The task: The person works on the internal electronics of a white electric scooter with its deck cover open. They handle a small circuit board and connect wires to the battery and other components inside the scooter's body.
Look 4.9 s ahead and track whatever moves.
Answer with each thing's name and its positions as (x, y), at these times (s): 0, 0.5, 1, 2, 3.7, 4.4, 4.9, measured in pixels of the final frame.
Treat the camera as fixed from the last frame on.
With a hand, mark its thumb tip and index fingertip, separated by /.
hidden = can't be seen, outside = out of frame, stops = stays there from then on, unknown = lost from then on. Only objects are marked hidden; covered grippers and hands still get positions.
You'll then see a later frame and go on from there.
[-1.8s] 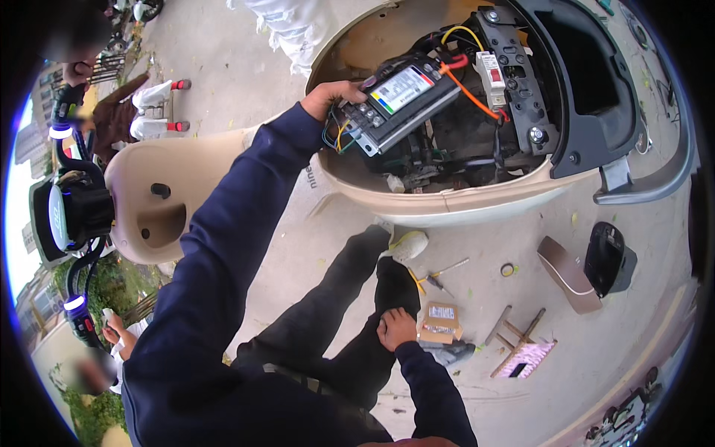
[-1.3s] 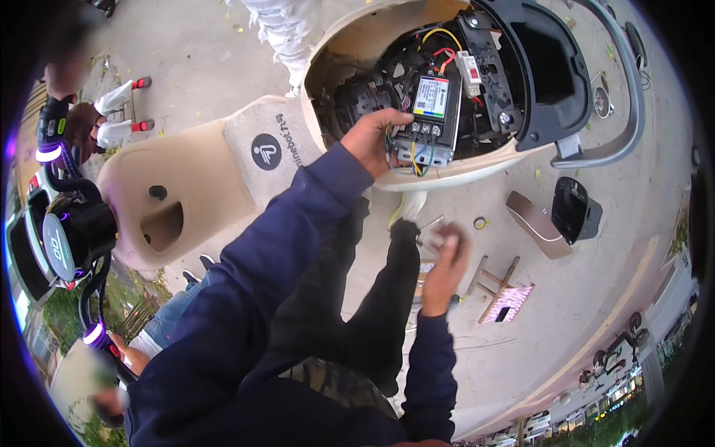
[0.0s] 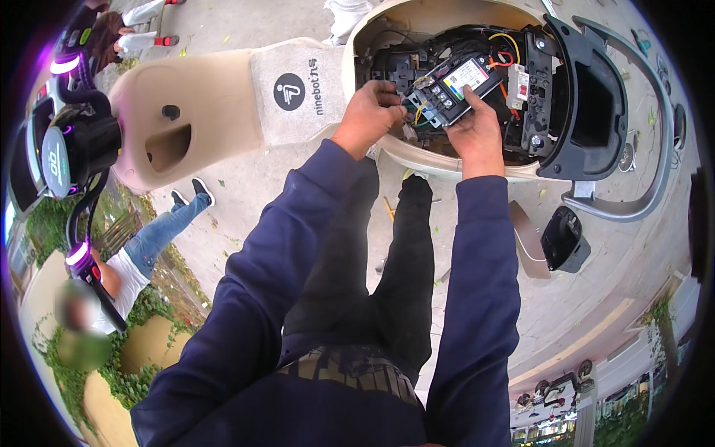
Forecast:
left hand: (403, 108)/(399, 91) (413, 113)/(418, 106) (429, 124)/(424, 119) (404, 106)/(396, 92) (418, 110)/(418, 107) (414, 118)/(415, 107) (408, 118)/(416, 104)

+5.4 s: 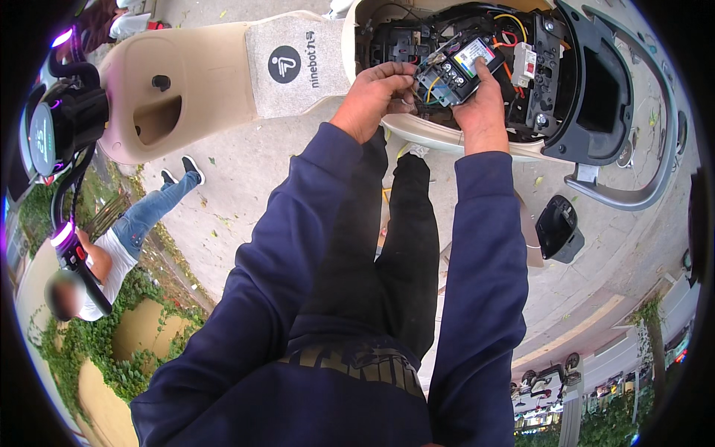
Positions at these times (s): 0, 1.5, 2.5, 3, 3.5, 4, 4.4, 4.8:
black scooter controller box with label and wires: (460, 67) hidden hidden (433, 52) (461, 71) (469, 76) stops
left hand: (409, 77)/(417, 72) (409, 39)/(411, 46) (401, 38)/(404, 46) (408, 64)/(405, 66) (421, 70)/(418, 67) (437, 105)/(447, 88) (430, 51)/(444, 61) (445, 59)/(458, 63)
right hand: (478, 59)/(469, 56) (446, 14)/(432, 19) (416, 8)/(400, 10) (442, 51)/(439, 60) (473, 67)/(465, 67) (482, 77)/(475, 74) (487, 73)/(474, 67) (484, 78)/(473, 76)

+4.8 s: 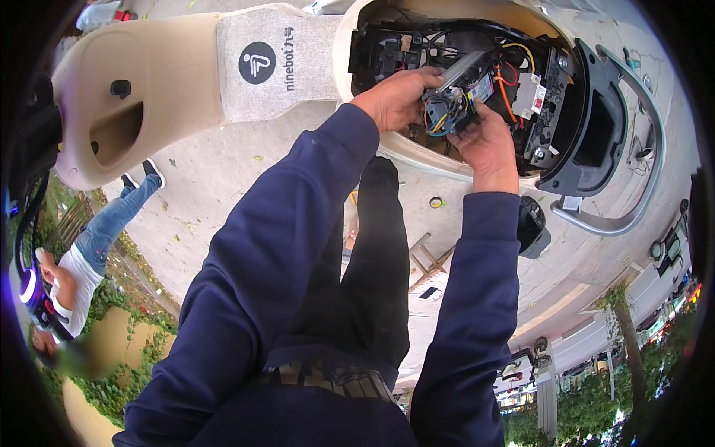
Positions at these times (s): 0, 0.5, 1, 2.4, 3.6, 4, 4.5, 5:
black scooter controller box with label and wires: (461, 89) (468, 87) (472, 88) (449, 80) (447, 84) stops
left hand: (441, 76)/(451, 79) (445, 81)/(451, 79) (451, 90)/(453, 80) (422, 67)/(428, 63) (391, 84)/(401, 86) (403, 88)/(403, 86) (398, 83)/(401, 78) (395, 85)/(400, 84)
right hand: (478, 98)/(465, 93) (457, 112)/(466, 111) (453, 110)/(453, 115) (419, 94)/(413, 87) (422, 104)/(418, 97) (421, 103)/(417, 97) (416, 100)/(411, 94) (417, 106)/(410, 98)

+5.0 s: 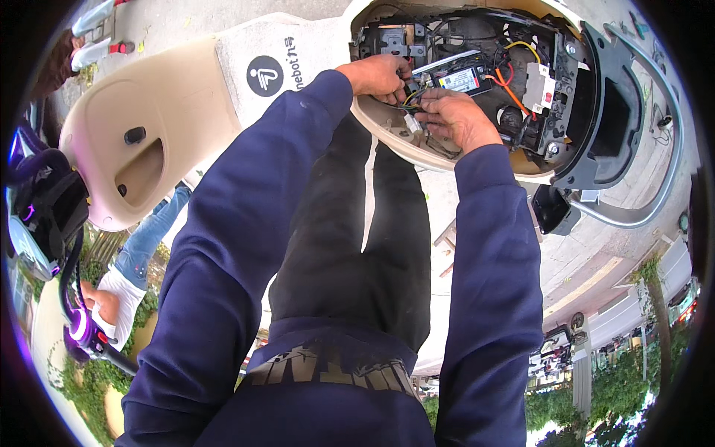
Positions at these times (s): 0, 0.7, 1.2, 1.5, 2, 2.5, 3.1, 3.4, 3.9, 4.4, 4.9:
left hand: (402, 83)/(408, 81) (389, 76)/(390, 72) (391, 73)/(391, 67) (390, 79)/(396, 75) (396, 81)/(391, 75) (393, 75)/(385, 71) (397, 70)/(401, 71) (400, 67)/(404, 69) (395, 63)/(393, 61) (417, 47)/(415, 49) (408, 72)/(409, 68)
right hand: (426, 103)/(420, 95) (410, 91)/(406, 85) (406, 90)/(404, 83) (410, 89)/(404, 82) (408, 83)/(404, 79) (415, 87)/(410, 82) (414, 71)/(408, 66) (413, 68)/(410, 67) (418, 52)/(412, 43) stops

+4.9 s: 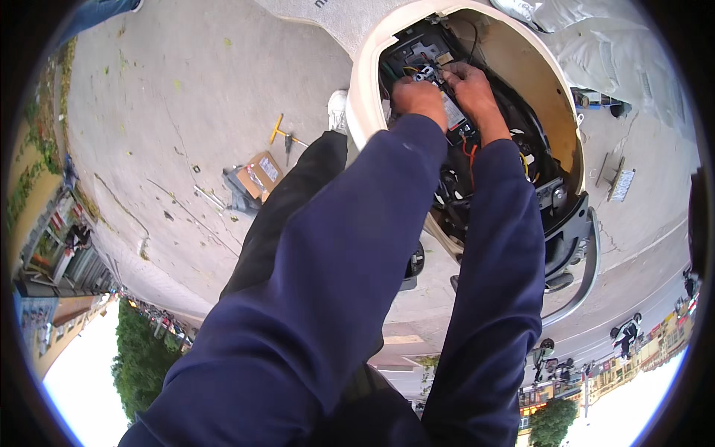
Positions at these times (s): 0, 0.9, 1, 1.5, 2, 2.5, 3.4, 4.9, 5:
left hand: (422, 80)/(424, 78) (427, 74)/(431, 69) (428, 75)/(431, 69) (426, 75)/(432, 69) (427, 73)/(433, 70) (427, 73)/(433, 70) (424, 70)/(429, 72) (433, 68)/(436, 68) (431, 69)/(437, 69)

